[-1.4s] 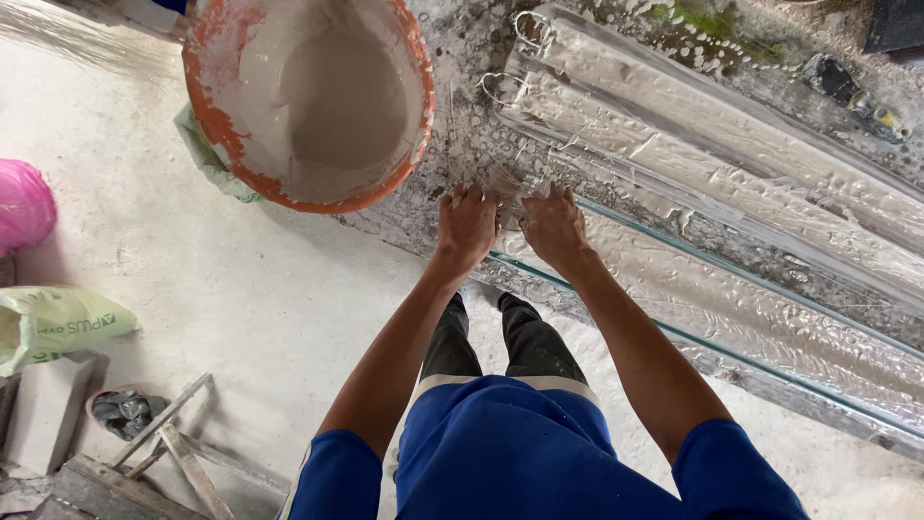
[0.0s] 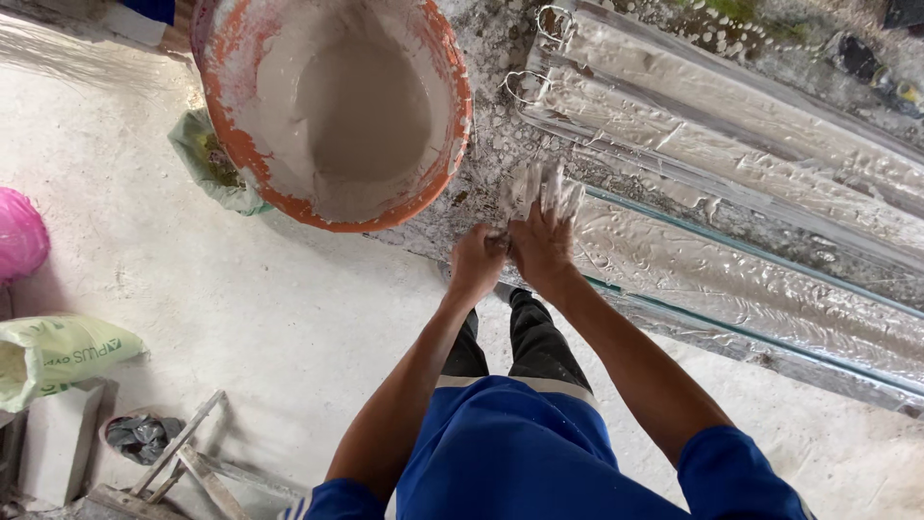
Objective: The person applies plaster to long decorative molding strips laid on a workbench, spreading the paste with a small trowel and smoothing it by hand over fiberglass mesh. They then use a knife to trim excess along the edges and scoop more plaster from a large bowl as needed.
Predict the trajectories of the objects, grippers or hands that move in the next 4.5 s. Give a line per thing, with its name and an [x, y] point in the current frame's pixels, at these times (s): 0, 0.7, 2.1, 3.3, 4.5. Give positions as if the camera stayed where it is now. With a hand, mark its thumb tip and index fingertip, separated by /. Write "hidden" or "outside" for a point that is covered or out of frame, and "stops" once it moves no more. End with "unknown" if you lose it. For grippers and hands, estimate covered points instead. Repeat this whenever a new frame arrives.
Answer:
left hand: [501, 238]/[503, 232] [495, 211]/[492, 202] [525, 221]/[503, 209] [505, 239]/[496, 202] [551, 262]/[539, 207]
right hand: [520, 241]/[518, 222] [497, 219]/[513, 207] [504, 271]/[523, 232] [514, 268]/[533, 226] [584, 263]/[580, 246]

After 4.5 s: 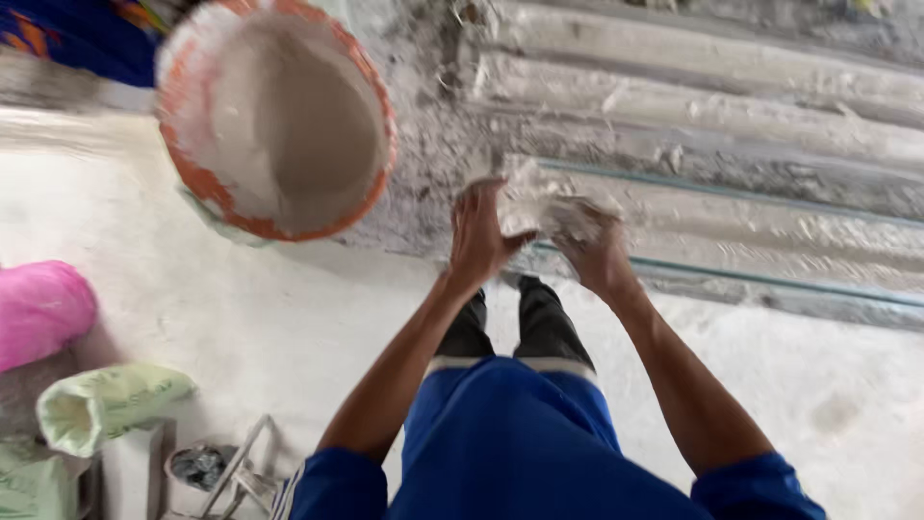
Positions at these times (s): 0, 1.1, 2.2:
left hand: [521, 229]/[496, 176] [520, 202]/[503, 165] [482, 207]/[457, 195]
right hand: [554, 223]/[545, 208] [573, 30]/[567, 42] outside

